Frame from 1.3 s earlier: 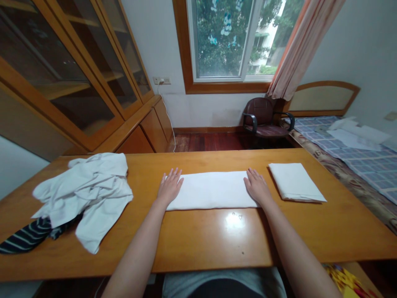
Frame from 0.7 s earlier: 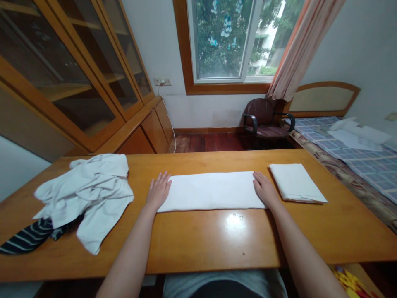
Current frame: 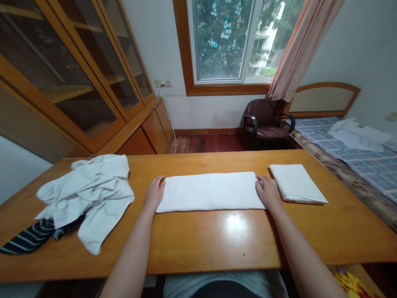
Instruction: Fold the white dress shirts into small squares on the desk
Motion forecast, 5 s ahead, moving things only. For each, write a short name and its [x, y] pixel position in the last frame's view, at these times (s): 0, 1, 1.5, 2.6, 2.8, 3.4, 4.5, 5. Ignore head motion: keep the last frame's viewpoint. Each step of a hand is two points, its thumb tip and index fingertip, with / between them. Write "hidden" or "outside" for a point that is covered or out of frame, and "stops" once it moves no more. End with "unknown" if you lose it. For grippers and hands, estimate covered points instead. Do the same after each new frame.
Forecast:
folded white dress shirt: [211, 192] [210, 192] [212, 191] [224, 193] [223, 192] [213, 191] stops
left hand: [164, 182]/[165, 177] [169, 200]/[162, 191] [164, 193]/[158, 182] [212, 192]/[218, 182] [200, 180]/[198, 168] [189, 185]/[185, 170] [195, 189]/[195, 179] [195, 188]/[194, 178]
right hand: [258, 182]/[256, 176] [249, 186]/[250, 179] [202, 199]/[199, 186] [202, 205]/[197, 190] [213, 211]/[205, 204] [215, 198]/[207, 195] [215, 199]/[212, 192] [221, 190]/[226, 179]

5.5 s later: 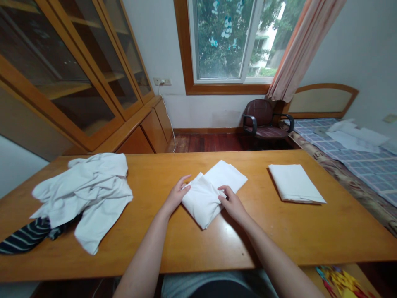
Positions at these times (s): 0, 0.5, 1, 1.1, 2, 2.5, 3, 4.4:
left hand: [192, 186]/[191, 177] [191, 184]/[192, 176] [207, 195]/[210, 182] [207, 194]/[211, 182] [196, 177]/[199, 172] [185, 196]/[173, 185] [179, 194]/[164, 181] [199, 186]/[203, 180]
right hand: [220, 197]/[219, 191] [219, 199]/[215, 191] [221, 201]/[218, 203] [221, 201]/[219, 202] [212, 219]/[211, 216] [206, 214]/[199, 211] [217, 204]/[210, 198] [225, 194]/[217, 190]

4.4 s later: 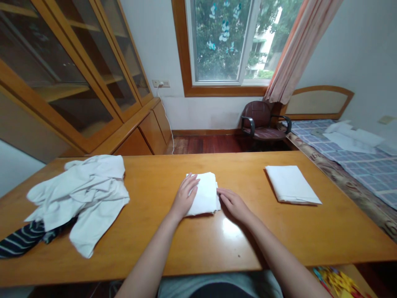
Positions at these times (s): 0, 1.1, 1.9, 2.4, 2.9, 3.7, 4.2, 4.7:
left hand: [196, 188]/[200, 182] [193, 180]/[190, 175] [205, 184]/[212, 178] [210, 181]/[212, 171] [186, 178]/[188, 174] [194, 184]/[185, 174] [196, 184]/[190, 174] [195, 183]/[191, 174]
right hand: [221, 196]/[214, 192] [215, 186]/[218, 172] [212, 196]/[207, 188] [215, 199]/[213, 183] [222, 193]/[219, 184] [218, 192]/[220, 190] [217, 185]/[221, 186] [219, 186]/[219, 177]

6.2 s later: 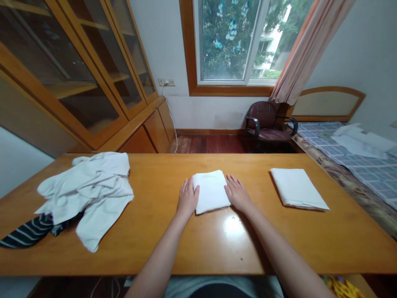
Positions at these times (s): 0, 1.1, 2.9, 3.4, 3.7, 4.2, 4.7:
folded white dress shirt: [211, 191] [204, 189] [300, 181] stops
left hand: [197, 187]/[193, 177] [194, 187]/[187, 177] [196, 188]/[195, 182] [196, 188]/[197, 184] [196, 189]/[197, 184] [196, 188]/[197, 185] [195, 189]/[194, 183]
right hand: [225, 187]/[225, 178] [221, 189]/[220, 181] [316, 187]/[318, 189] [292, 181]/[294, 174] [281, 186]/[285, 173] [280, 184]/[285, 173] [248, 188]/[246, 183]

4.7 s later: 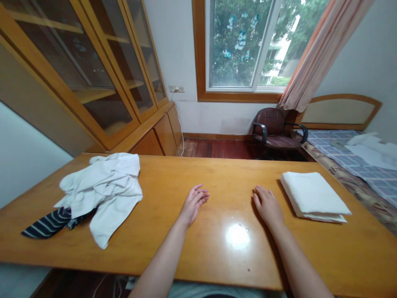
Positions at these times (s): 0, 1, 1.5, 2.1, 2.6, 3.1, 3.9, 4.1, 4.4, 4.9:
crumpled white dress shirt: [114, 174] [117, 173] [139, 175] [218, 196] [237, 200] [231, 202] [234, 196] [234, 197] [231, 200] [217, 198]
left hand: [203, 192]/[201, 187] [115, 184]/[105, 181] [149, 187]/[149, 186] [206, 213]/[211, 206] [177, 192]/[178, 186] [210, 210]/[202, 192] [188, 183]/[188, 178] [214, 209]/[212, 200] [210, 219]/[219, 218] [164, 172]/[166, 165]
right hand: [256, 195]/[254, 190] [255, 197]/[252, 191] [254, 197]/[252, 190] [238, 206]/[233, 198] [262, 191]/[259, 184] [250, 185]/[244, 182] [262, 181]/[263, 180] [257, 186]/[258, 183] [257, 185]/[256, 188] [260, 187]/[260, 195]

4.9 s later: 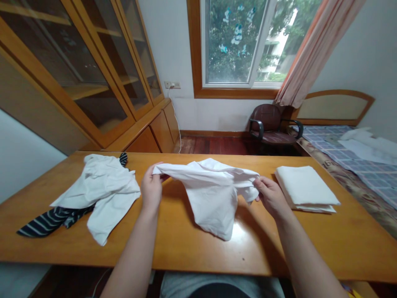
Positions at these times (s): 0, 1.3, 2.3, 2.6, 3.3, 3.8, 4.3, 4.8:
crumpled white dress shirt: [212, 192] [215, 193] [238, 196] [239, 197] [228, 197] [227, 196] [230, 198] [227, 199]
left hand: [160, 169]/[162, 162] [194, 205]/[201, 196] [198, 204]/[195, 187] [181, 189]/[178, 181] [204, 200]/[207, 188] [175, 176]/[176, 178] [153, 172]/[154, 169] [218, 210]/[222, 193]
right hand: [255, 181]/[255, 189] [216, 221]/[213, 202] [259, 183]/[254, 179] unknown

